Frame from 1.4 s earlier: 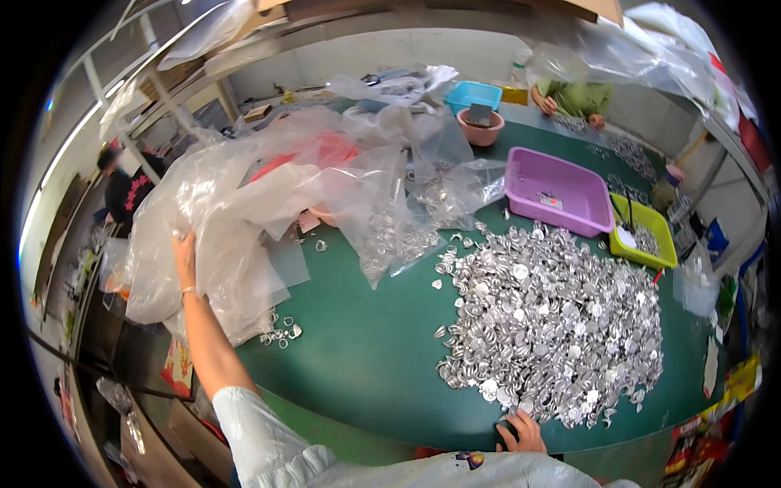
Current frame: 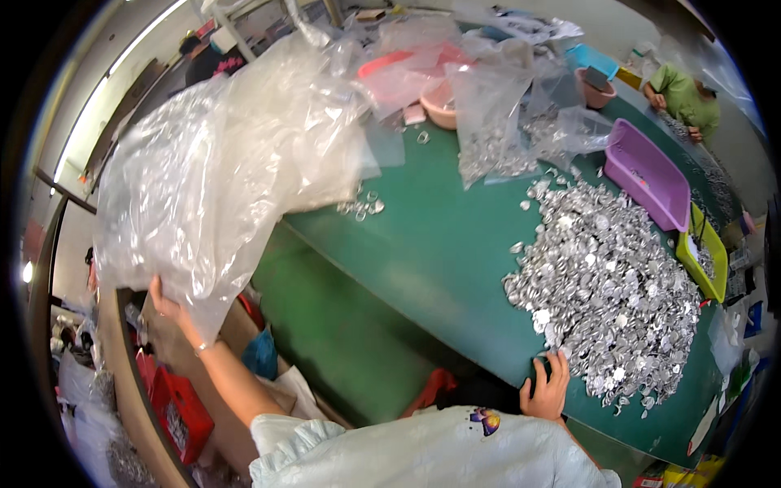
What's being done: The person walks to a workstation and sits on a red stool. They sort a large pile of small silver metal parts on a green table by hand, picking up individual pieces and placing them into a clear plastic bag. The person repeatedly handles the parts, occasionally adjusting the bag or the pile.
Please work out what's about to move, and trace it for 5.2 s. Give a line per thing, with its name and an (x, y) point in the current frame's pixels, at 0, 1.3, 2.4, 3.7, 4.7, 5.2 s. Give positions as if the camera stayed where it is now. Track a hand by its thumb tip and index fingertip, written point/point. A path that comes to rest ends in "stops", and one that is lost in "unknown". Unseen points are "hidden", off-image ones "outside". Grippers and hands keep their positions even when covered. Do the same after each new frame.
large translucent plastic bag: (201, 189) (266, 99) stops
small clear plastic bag: hidden hidden hidden (341, 96) (439, 199) (482, 271)
left hand: (155, 276)/(159, 258) (430, 280)/(416, 282) (508, 365)/(534, 361) (352, 94)/(337, 106) (390, 257)/(392, 261) (475, 339)/(428, 297)
right hand: (530, 382)/(537, 362) (539, 373)/(554, 350) (470, 389)/(464, 362) (557, 381)/(574, 364) (564, 354)/(579, 327) (431, 322)/(444, 267)

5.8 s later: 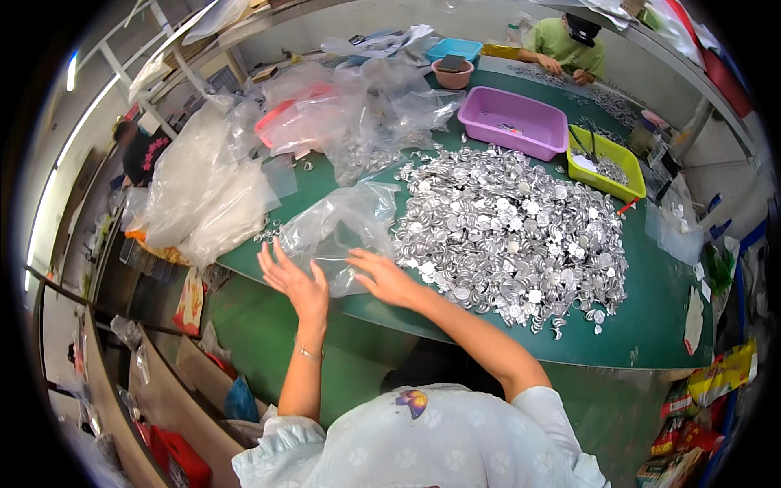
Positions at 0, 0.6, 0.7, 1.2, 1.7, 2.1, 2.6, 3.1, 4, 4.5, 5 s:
handful of ridged silver metal parts: hidden hidden hidden hidden (509, 332) (489, 329) (487, 335) (483, 342) (465, 355) (466, 353) (470, 343)
left hand: (308, 263)/(281, 239) (475, 287)/(483, 260) (477, 292)/(486, 265) (483, 308)/(497, 291) (508, 345)/(514, 319) (484, 316)/(479, 331) (487, 317)/(501, 325) (483, 321)/(493, 330) (474, 338)/(479, 346) (469, 334)/(480, 343) (479, 342)/(490, 336)
right hand: (356, 277)/(347, 256) (511, 330)/(525, 299) (516, 328)/(533, 294) (522, 321)/(523, 315) (511, 332)/(512, 331) (520, 317)/(526, 310) (501, 331)/(498, 331) (521, 292)/(520, 280) (489, 317)/(496, 314) (503, 314)/(504, 306) (491, 288)/(498, 261)

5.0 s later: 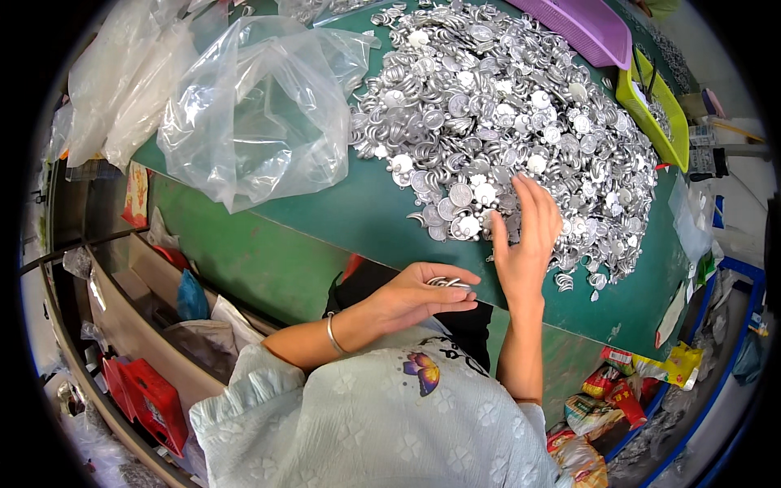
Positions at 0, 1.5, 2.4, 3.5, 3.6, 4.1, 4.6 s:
handful of ridged silver metal parts: hidden hidden hidden hidden hidden (465, 257) (456, 285)
left hand: (462, 290)/(476, 280) (447, 259)/(467, 257) (460, 276)/(474, 259) (255, 80)/(230, 64) (277, 119)/(240, 101) (465, 243)/(472, 251) (471, 272)/(484, 263)
right hand: (493, 213)/(515, 182) (494, 226)/(503, 228) (512, 222)/(512, 209) (543, 223)/(545, 220) (531, 222)/(532, 220) (523, 253)/(522, 248) (495, 264)/(496, 243)

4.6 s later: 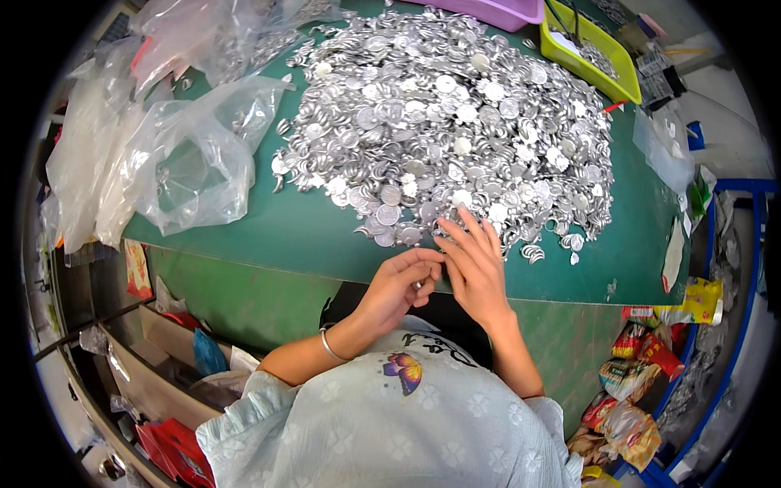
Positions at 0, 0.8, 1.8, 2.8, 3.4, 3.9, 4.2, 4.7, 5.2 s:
handful of ridged silver metal parts: (419, 284) (454, 299) (460, 304) (444, 294) (471, 297) (473, 303) (477, 298) (478, 294) (472, 297)
left hand: (428, 268)/(441, 257) (469, 283)/(480, 278) (472, 286)/(484, 277) (452, 275)/(468, 272) (474, 271)/(492, 289) (490, 286)/(505, 277) (489, 278)/(502, 286) (492, 269)/(506, 269) (487, 272)/(489, 289)
right hand: (452, 254)/(445, 234) (527, 247)/(533, 241) (497, 274)/(504, 263) (500, 273)/(512, 264) (524, 272)/(526, 272) (539, 275)/(543, 269) (538, 264)/(546, 255) (528, 274)/(533, 273) (544, 246)/(545, 248)

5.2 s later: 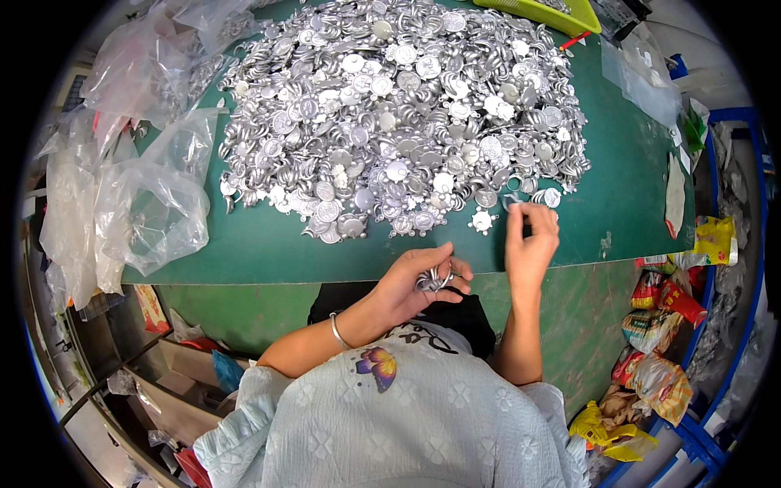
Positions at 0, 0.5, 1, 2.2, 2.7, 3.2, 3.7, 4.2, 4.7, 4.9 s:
handful of ridged silver metal parts: (432, 281) (435, 287) (430, 279) hidden hidden hidden (304, 180) (415, 273) (409, 274) (416, 274)
left hand: (444, 251)/(451, 268) (456, 264)/(470, 250) (449, 256)/(465, 243) (192, 10)/(192, 12) outside outside (310, 125)/(328, 115) (421, 228)/(449, 241) (413, 241)/(440, 245) (423, 238)/(443, 242)
right hand: (513, 208)/(516, 210) (514, 223)/(510, 219) (558, 220)/(556, 216) (480, 222)/(477, 219) (480, 223)/(478, 221) (479, 228)/(477, 224) (492, 209)/(497, 194) (449, 247)/(448, 235) (473, 217)/(479, 209) (443, 263)/(445, 256)

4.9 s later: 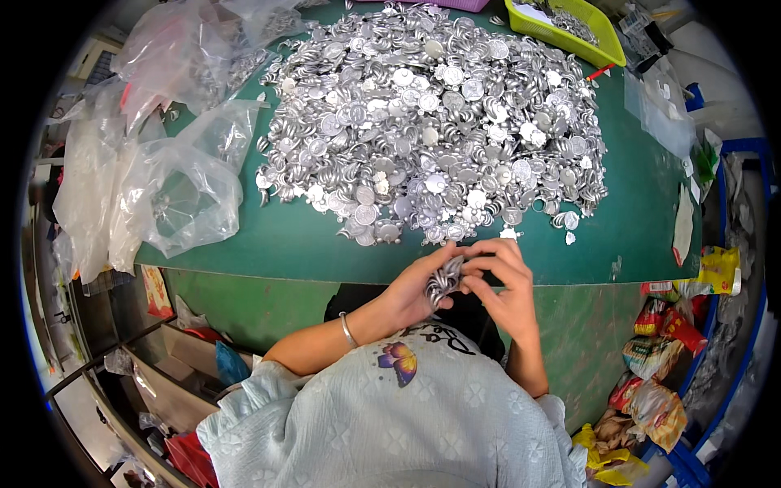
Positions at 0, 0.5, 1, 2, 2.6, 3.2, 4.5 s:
handful of ridged silver metal parts: (443, 282) (441, 288) (410, 288) (188, 182) hidden hidden hidden
left hand: (453, 248)/(470, 254) (458, 267)/(471, 262) (417, 247)/(424, 263) (184, 181)/(174, 169) (396, 194)/(407, 178) (418, 159)/(427, 150) (438, 196)/(454, 181)
right hand: (470, 274)/(473, 266) (508, 234)/(510, 223) (484, 227)/(499, 208) (519, 230)/(509, 217) (506, 215)/(512, 214) (492, 172)/(494, 159) (515, 200)/(511, 204)

